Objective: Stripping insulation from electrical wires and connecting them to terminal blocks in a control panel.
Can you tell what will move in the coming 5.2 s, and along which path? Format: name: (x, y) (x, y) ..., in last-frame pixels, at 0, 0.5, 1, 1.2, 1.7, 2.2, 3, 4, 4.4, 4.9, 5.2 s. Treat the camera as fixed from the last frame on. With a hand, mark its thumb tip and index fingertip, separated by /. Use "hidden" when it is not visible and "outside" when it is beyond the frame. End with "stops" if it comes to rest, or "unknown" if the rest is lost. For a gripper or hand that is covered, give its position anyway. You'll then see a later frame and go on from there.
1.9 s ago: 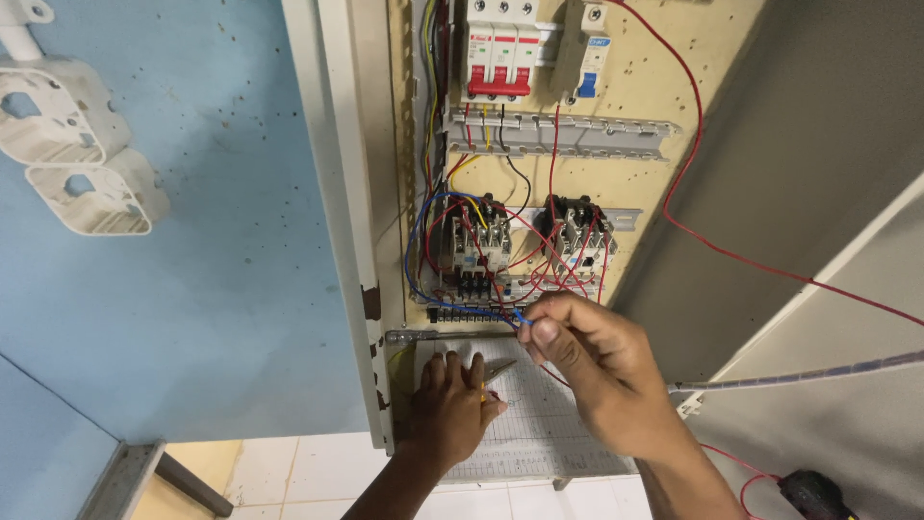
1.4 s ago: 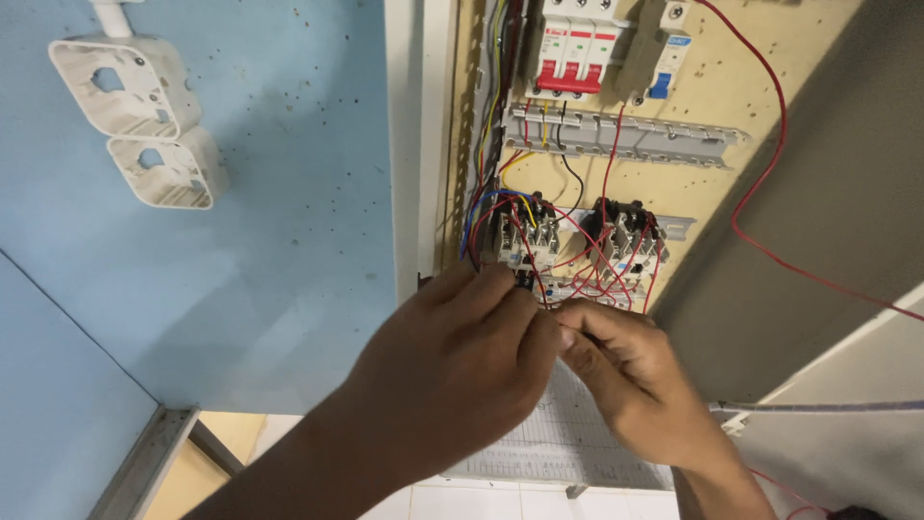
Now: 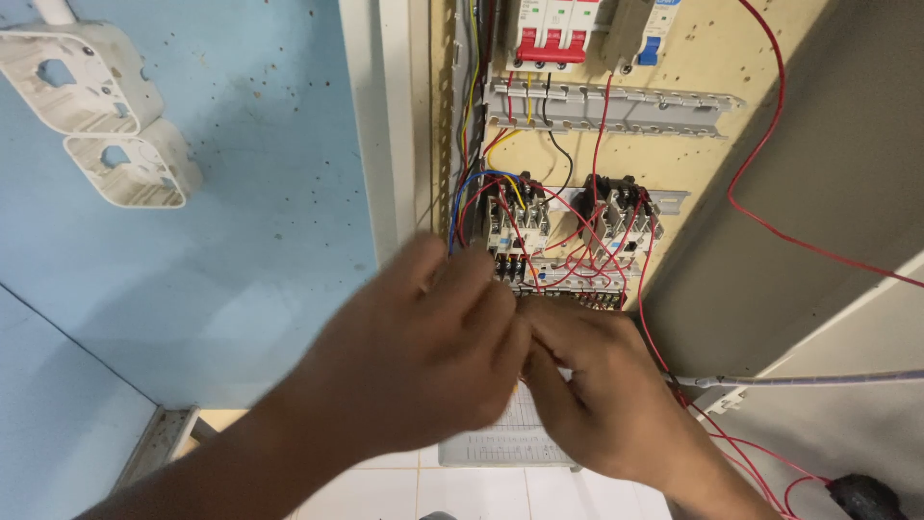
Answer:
yellow-handled needle-nose pliers: hidden (508, 402) (508, 402) (508, 402) (508, 402) (508, 402) (508, 402) (501, 369) (502, 381) (484, 388) (496, 382)
blue wire: (455, 224) (506, 269) (513, 270) (514, 271) (518, 279) (522, 281) (523, 278) (568, 217) (557, 230) (574, 235) (575, 233)
left hand: (512, 311)/(476, 359) (509, 336)/(464, 363) (509, 349)/(475, 357) (494, 305)/(469, 356) (492, 349)/(467, 347) (498, 312)/(467, 372) (498, 335)/(468, 361) (521, 385)/(488, 340) (515, 403)/(502, 363) (460, 436)/(489, 337) (481, 426)/(505, 332)
right hand: (522, 336)/(552, 372) (535, 333)/(537, 336) (525, 349)/(540, 382) (524, 343)/(542, 381) (537, 337)/(538, 365) (538, 350)/(554, 385) (538, 339)/(534, 350) (549, 296)/(562, 306) (597, 313)/(607, 310) (578, 331)/(592, 336) (568, 327)/(581, 323)

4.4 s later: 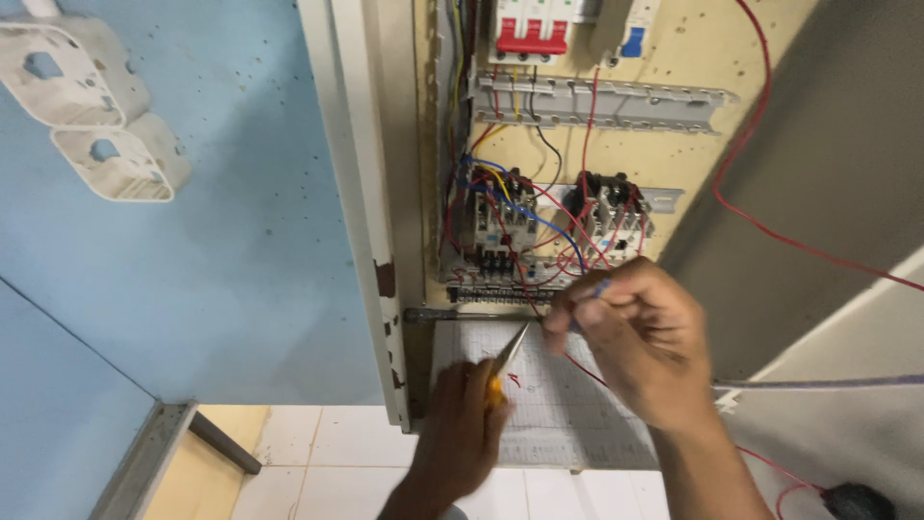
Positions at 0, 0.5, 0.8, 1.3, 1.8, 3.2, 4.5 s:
yellow-handled needle-nose pliers: (495, 381) (470, 387) (483, 382) (482, 381) (474, 374) (461, 378) (463, 379)
blue wire: (546, 224) (563, 229) (564, 227) (561, 224) (556, 220) (543, 218) (546, 226)
left hand: (507, 404)/(496, 362) (445, 437)/(475, 335) (467, 427)/(492, 330) (472, 409)/(490, 328) (462, 390)/(480, 322) (435, 404)/(462, 329) (447, 395)/(463, 326)
right hand: (586, 311)/(596, 308) (565, 329)/(580, 335) (555, 325)/(569, 321) (552, 322)/(550, 315) (539, 318)/(543, 315) (523, 316)/(524, 311) (531, 314)/(532, 322)

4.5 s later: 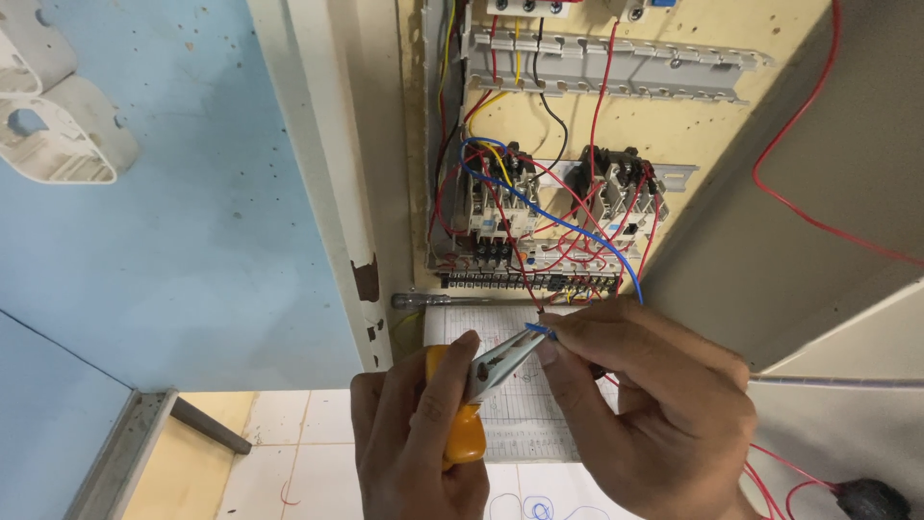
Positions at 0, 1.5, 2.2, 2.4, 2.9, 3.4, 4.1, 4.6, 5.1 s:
yellow-handled needle-nose pliers: (465, 397) (474, 411) (474, 421) (478, 425) (475, 418) (467, 419) (465, 435) (428, 417) (501, 377)
blue wire: (569, 225) (568, 241) (564, 239) (567, 237) (566, 231) (556, 234) (562, 236) (544, 232) (514, 245)
left hand: (445, 412)/(464, 338) (461, 421)/(470, 360) (456, 424)/(477, 378) (452, 454)/(481, 377) (452, 421)/(471, 369) (437, 463)/(462, 370) (453, 472)/(465, 400) (410, 466)/(424, 389) (523, 407)/(485, 375)
right hand: (549, 334)/(552, 344) (548, 346)/(549, 361) (554, 378)/(549, 366) (565, 384)/(558, 367) (562, 368)/(564, 354) (547, 367)/(552, 352) (579, 356)/(560, 351) (590, 304)/(704, 382) (602, 341)/(558, 341)

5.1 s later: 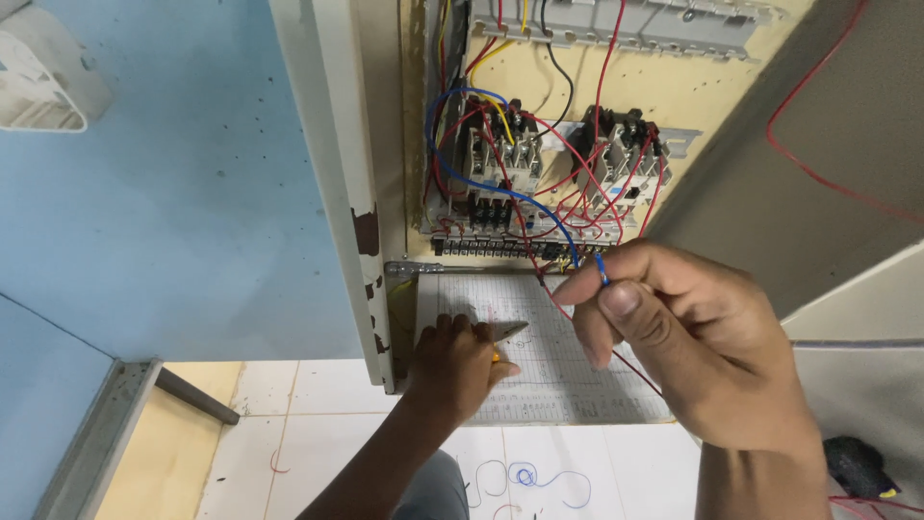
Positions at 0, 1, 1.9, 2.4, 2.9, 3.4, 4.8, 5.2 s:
yellow-handled needle-nose pliers: (494, 344) (478, 327) stops
blue wire: (523, 198) (461, 205) (477, 222) (475, 221) (480, 240) (455, 222) (414, 247) (422, 257)
left hand: (515, 373)/(478, 342) (484, 326)/(425, 404) (497, 343)/(429, 424) (486, 353)/(419, 430) (334, 285)/(269, 371) (542, 372)/(463, 425) (443, 381)/(437, 393) (442, 374)/(464, 421)
right hand: (610, 294)/(564, 297) (501, 371)/(522, 388) (492, 363)/(524, 406) (491, 375)/(535, 396) (612, 502)/(627, 387) (548, 372)/(563, 380) (466, 385)/(457, 373) (470, 375)/(472, 357)

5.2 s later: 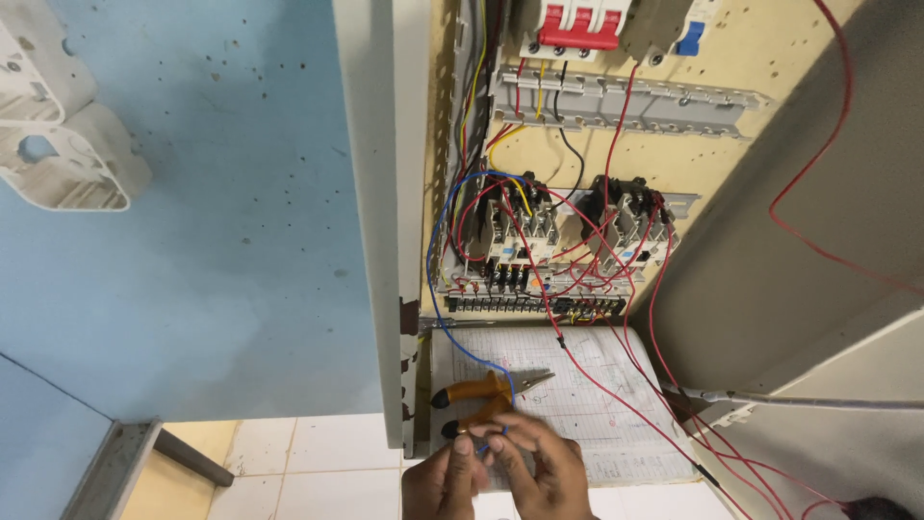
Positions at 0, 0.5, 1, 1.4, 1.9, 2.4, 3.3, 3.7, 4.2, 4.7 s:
blue wire: (439, 318) (436, 320) (442, 268) (447, 255) (497, 378) (493, 369) (498, 313) (497, 295) (495, 291) (491, 288)
left hand: (462, 437)/(484, 486) (477, 397)/(484, 386) (454, 313)/(448, 275) (459, 289)/(452, 262) (470, 214)/(463, 173) (461, 202)/(477, 155) (435, 252)/(445, 226) (460, 261)/(459, 247) (467, 282)/(467, 275) (470, 284)/(455, 271)
right hand: (492, 440)/(493, 420) (493, 434)/(478, 429) (502, 418)/(491, 392) (497, 421)/(484, 409) (490, 414)/(477, 408) (490, 414)/(474, 408) (523, 360)/(509, 349) (532, 340)/(527, 332) (535, 312)/(534, 309) (539, 317)/(539, 315)

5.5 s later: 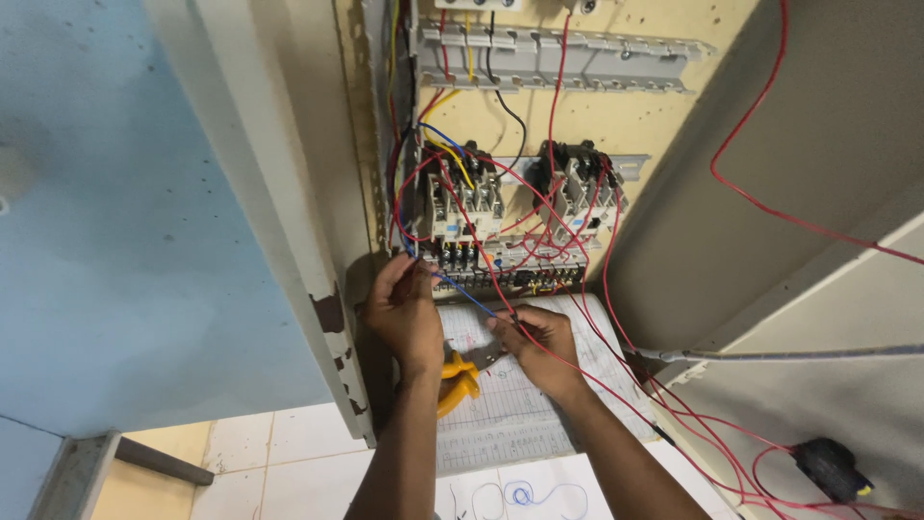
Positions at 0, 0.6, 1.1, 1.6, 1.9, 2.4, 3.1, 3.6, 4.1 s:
blue wire: (445, 280) (442, 263) (443, 269) (443, 267) (424, 250) (418, 254) (405, 235) stops
left hand: (426, 263)/(407, 256) (424, 261)/(411, 248) (424, 260)/(404, 243) (428, 260)/(407, 243) (430, 262)/(410, 245) (449, 264)/(427, 260) (462, 267)/(459, 262) (471, 270)/(464, 258) (464, 271)/(463, 264)
right hand: (490, 327)/(488, 323) (510, 292)/(509, 281) (509, 274)/(512, 269) (502, 270)/(499, 267) (501, 273)/(496, 265) (496, 276)/(492, 276) (485, 291)/(477, 287) (486, 283)/(473, 281) (479, 279)/(476, 284)

